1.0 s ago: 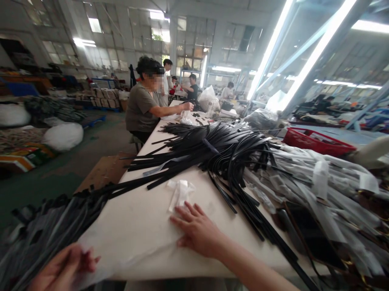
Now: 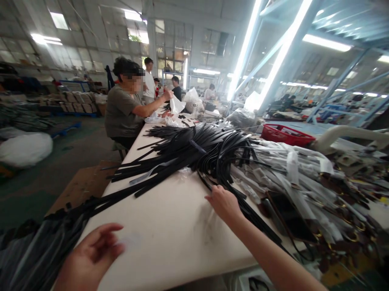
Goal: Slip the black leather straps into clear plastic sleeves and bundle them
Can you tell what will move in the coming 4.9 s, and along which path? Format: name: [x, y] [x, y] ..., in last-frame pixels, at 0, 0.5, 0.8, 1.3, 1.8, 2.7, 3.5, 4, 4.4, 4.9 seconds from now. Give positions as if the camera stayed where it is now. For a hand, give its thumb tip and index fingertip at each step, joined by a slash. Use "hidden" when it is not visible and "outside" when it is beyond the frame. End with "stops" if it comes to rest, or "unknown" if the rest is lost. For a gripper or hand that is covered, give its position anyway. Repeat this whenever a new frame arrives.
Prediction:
clear plastic sleeve: [125, 245] [157, 237] [166, 231] [173, 231] [163, 242] [163, 248] [148, 278] outside [136, 288] [137, 287]
black leather strap: [205, 183] [203, 190] [188, 190] [197, 188] [209, 185] [206, 186] [196, 197] [189, 210] [180, 235] [171, 244]
clear plastic sleeve: hidden hidden hidden hidden hidden hidden [183, 223] outside hidden hidden
left hand: [127, 242]/[118, 229] [162, 234]/[159, 220] [163, 236]/[162, 223] [170, 237]/[166, 218] [168, 237]/[164, 218] [173, 239]/[170, 219] [169, 239]/[167, 218] [158, 247]/[161, 218] [162, 250]/[166, 219] [165, 245]/[168, 215]
right hand: [207, 197]/[210, 196] [202, 246]/[201, 240] [168, 231]/[173, 229] [172, 233]/[181, 238] [187, 227]/[190, 229] [178, 216]/[179, 218] [168, 231]/[161, 235] [177, 213]/[167, 217] [175, 224]/[165, 228] [192, 207]/[184, 208]

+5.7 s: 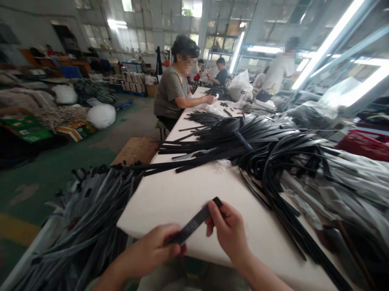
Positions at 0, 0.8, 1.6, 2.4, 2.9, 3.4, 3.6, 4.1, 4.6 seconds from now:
clear plastic sleeve: [176, 241] [79, 198] hidden hidden hidden hidden hidden hidden hidden
black leather strap: [188, 230] [79, 198] hidden hidden hidden hidden hidden hidden hidden
clear plastic sleeve: hidden hidden hidden hidden hidden hidden [94, 261] [144, 237] [172, 228]
black leather strap: hidden hidden hidden hidden hidden [178, 164] [181, 165] [224, 195] [240, 201]
clear plastic sleeve: [222, 165] [222, 165] [228, 179] [226, 184] [226, 160] [226, 168] stops
left hand: [184, 246]/[187, 238] [98, 189]/[89, 187] [211, 228]/[224, 204] [168, 244]/[169, 228] unknown
right hand: [210, 202]/[210, 220] [225, 213]/[220, 204] [228, 246]/[221, 217] [202, 217]/[197, 198] [216, 168]/[219, 166] [166, 173]/[165, 168] [148, 173]/[152, 170] [199, 219]/[195, 220] [215, 232]/[223, 245]

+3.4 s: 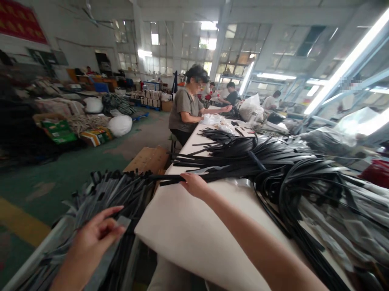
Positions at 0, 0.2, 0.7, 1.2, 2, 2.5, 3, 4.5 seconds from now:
clear plastic sleeve: hidden [122, 258] [166, 242] [193, 238] [206, 244] [199, 243] [194, 241] hidden
black leather strap: [194, 176] [197, 178] [244, 211] [260, 219] [266, 215] [258, 216] [226, 230] [214, 230]
right hand: [183, 183]/[182, 179] [166, 182]/[169, 179] [219, 233]/[215, 233] [237, 247]/[245, 263] [246, 252]/[252, 261] [232, 260]/[234, 262] [220, 231]/[223, 234] [219, 229]/[220, 235]

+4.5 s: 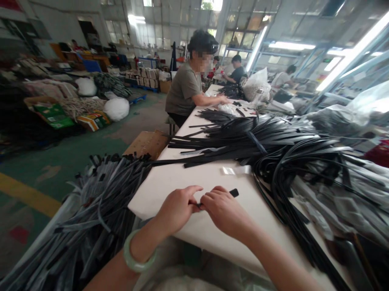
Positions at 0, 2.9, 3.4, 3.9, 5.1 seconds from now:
clear plastic sleeve: hidden [79, 246] [85, 239] [132, 242] [71, 191]
black leather strap: [201, 206] [79, 246] [88, 235] [141, 231] [71, 191]
left hand: [197, 208]/[204, 190] [101, 214]/[104, 220] unknown

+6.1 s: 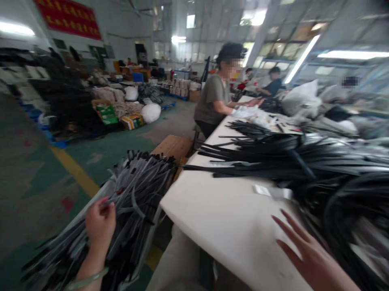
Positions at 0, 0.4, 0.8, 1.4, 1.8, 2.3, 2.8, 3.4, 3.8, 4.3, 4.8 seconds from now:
clear plastic sleeve: [272, 192] [270, 191] [260, 239] [252, 204] [244, 196] [232, 198] [338, 243] [283, 267] [258, 249] [247, 239] [259, 273]
black leather strap: hidden hidden hidden hidden hidden hidden hidden hidden [326, 229] [320, 226] [325, 215]
left hand: [114, 203]/[110, 198] [227, 206]/[237, 201] [258, 245]/[246, 253] [224, 190]/[220, 198] [217, 184]/[214, 189] [168, 171]/[169, 175] unknown
right hand: [275, 238]/[270, 217] [254, 213]/[255, 193] [283, 250]/[288, 247] [300, 214]/[292, 208] [283, 207]/[280, 191] [302, 218]/[290, 217] [363, 269]/[362, 274] [295, 238]/[292, 257] [319, 248]/[315, 257] [312, 234]/[313, 245] [271, 223]/[263, 227]

